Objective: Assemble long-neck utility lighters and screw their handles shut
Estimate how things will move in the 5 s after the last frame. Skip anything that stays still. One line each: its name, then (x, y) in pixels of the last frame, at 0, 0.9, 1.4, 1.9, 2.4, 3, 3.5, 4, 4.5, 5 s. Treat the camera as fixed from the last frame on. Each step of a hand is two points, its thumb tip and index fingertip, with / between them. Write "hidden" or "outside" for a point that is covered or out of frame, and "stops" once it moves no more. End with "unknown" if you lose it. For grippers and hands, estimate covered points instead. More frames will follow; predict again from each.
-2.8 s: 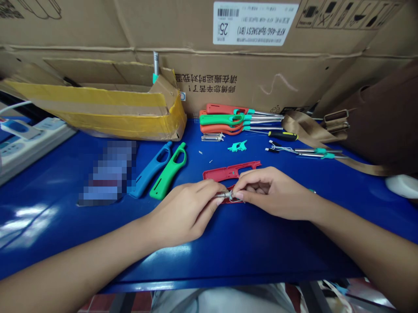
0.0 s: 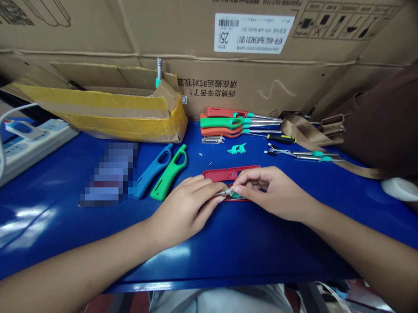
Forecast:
left hand: (222, 199)/(229, 194) (222, 198)/(229, 192) (214, 197)/(220, 188) (216, 197)/(220, 195) (218, 196)/(220, 192) (219, 197)/(220, 194) (220, 201)/(229, 192) (221, 204)/(236, 198) (218, 205)/(238, 201) (219, 204)/(235, 201)
right hand: (231, 189)/(235, 195) (232, 187)/(233, 194) (236, 202)/(224, 189) (236, 202)/(228, 191) (229, 191)/(234, 187) (236, 179)/(237, 183) (249, 201)/(252, 200) (248, 196)/(250, 205) (249, 198)/(246, 205) (247, 198)/(246, 205)

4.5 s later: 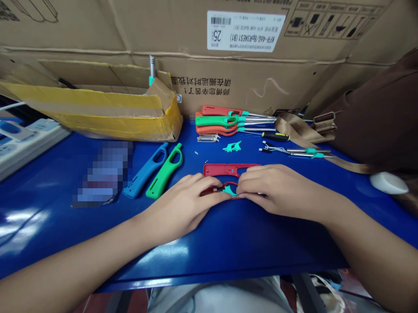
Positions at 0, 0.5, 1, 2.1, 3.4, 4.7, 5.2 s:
red lighter body with long metal neck: (230, 190) (230, 191) (230, 187) (226, 189) (221, 192) stops
red handle cover half: (232, 170) (232, 170) (232, 169) (223, 176) (217, 186) stops
left hand: (213, 202)/(233, 198) (214, 201)/(230, 198) (213, 196)/(223, 191) (212, 192)/(217, 171) (205, 197)/(205, 187) (205, 193)/(206, 182) (205, 197)/(206, 185)
right hand: (244, 195)/(241, 202) (242, 195)/(241, 201) (251, 172)/(246, 171) (242, 164)/(234, 163) (229, 194)/(216, 178) stops

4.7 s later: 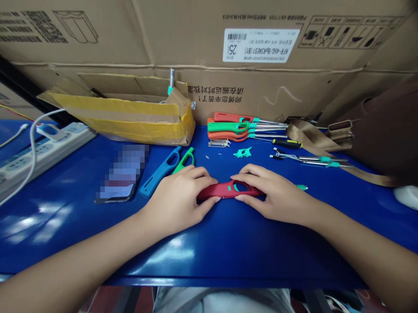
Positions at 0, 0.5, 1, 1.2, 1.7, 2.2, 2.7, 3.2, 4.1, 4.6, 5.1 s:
left hand: (216, 196)/(217, 186) (216, 200)/(217, 189) (215, 197)/(218, 186) (217, 193)/(219, 184) (223, 195)/(222, 192) (224, 197)/(221, 194) (232, 207)/(230, 196) (227, 201)/(229, 190) (231, 200)/(233, 187) (223, 206)/(221, 201) (226, 203)/(223, 195)
right hand: (239, 196)/(228, 180) (237, 196)/(227, 180) (242, 197)/(231, 179) (243, 193)/(235, 185) (245, 192)/(243, 192) (243, 198)/(237, 187) (241, 195)/(241, 194) (244, 192)/(241, 186) (243, 197)/(231, 183) (238, 202)/(233, 192) (242, 199)/(240, 194)

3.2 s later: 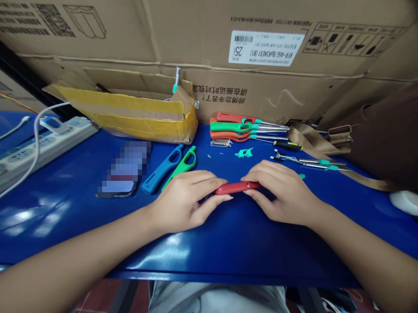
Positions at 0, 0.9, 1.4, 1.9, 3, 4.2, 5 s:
red lighter body with long metal neck: (235, 189) (235, 191) (231, 198) (233, 195) (229, 189) (228, 191) (225, 185)
red handle cover half: (234, 186) (233, 187) (231, 195) (233, 192) (228, 186) (227, 188) (222, 183)
teal neck collar: (302, 177) (302, 177) (302, 177) hidden hidden (246, 187) (253, 182)
left hand: (229, 199)/(231, 188) (233, 198)/(235, 186) (225, 204)/(222, 199) (227, 201)/(224, 193) (224, 189)/(218, 191) (223, 189)/(223, 190) (227, 196)/(200, 196)
right hand: (245, 191)/(243, 185) (244, 196)/(233, 182) (239, 201)/(234, 191) (243, 198)/(241, 193) (260, 165)/(255, 164) (250, 191)/(243, 187) (256, 184)/(247, 181)

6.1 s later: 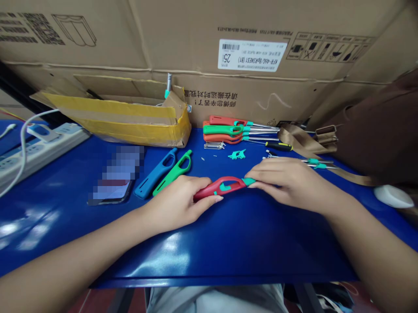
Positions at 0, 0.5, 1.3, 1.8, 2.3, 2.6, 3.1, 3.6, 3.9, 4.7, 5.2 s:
red lighter body with long metal neck: (220, 188) (221, 190) (231, 185) (233, 188) (232, 191) (237, 193) (241, 193) (246, 195) stops
red handle cover half: (217, 186) (218, 188) (228, 183) (229, 186) (229, 189) (234, 191) (238, 191) (244, 194) stops
teal neck collar: (249, 182) (251, 182) (258, 179) (261, 183) (262, 187) (266, 186) (270, 186) (275, 187) stops
black and yellow screwdriver: (274, 144) (274, 144) (274, 144) (277, 145) (277, 142) (262, 145) (259, 154) (271, 155) (269, 156) (273, 160) (271, 172)
tiny silver screw: (215, 156) (215, 156) (215, 156) (215, 156) (215, 156) (215, 156) (223, 165) (223, 187) (220, 189) (221, 192) (224, 200)
left hand: (222, 198)/(200, 203) (223, 201)/(198, 207) (215, 193)/(216, 179) (208, 192)/(213, 183) (209, 196)/(214, 185) (218, 200)/(220, 184) (219, 203)/(224, 185) (225, 196)/(226, 180) (222, 192)/(224, 193) (223, 195)/(226, 196) (223, 202)/(225, 203)
right hand: (255, 183)/(247, 182) (260, 181)/(247, 182) (263, 180)/(266, 182) (281, 149)/(279, 143) (283, 146)/(282, 142) (272, 144)/(271, 143) (265, 150)/(265, 150) (287, 133)/(274, 151) (287, 135)/(274, 150) (293, 141)/(283, 153) (289, 169)/(273, 164)

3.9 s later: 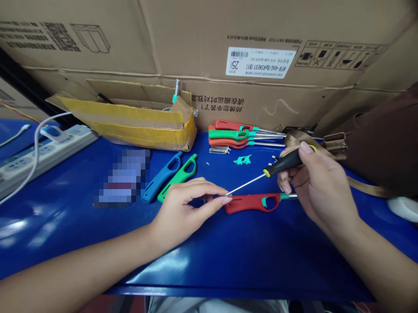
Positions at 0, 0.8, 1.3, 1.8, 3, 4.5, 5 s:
black and yellow screwdriver: (280, 164) (284, 169) (285, 184) (286, 184) (278, 187) (265, 197) (267, 195)
tiny silver screw: (226, 195) (227, 198) (230, 207) (231, 205) (232, 206) hidden hidden
left hand: (229, 199)/(231, 200) (229, 202)/(232, 203) (229, 210)/(231, 210) (233, 221)/(238, 194) (232, 218)/(238, 199) (231, 217)/(240, 201) (231, 217)/(240, 202)
right hand: (298, 143)/(283, 158) (304, 150)/(293, 161) (301, 179)/(284, 173) (289, 188)/(282, 176) (275, 193)/(272, 180) (273, 211)/(276, 171) (273, 205)/(278, 168)

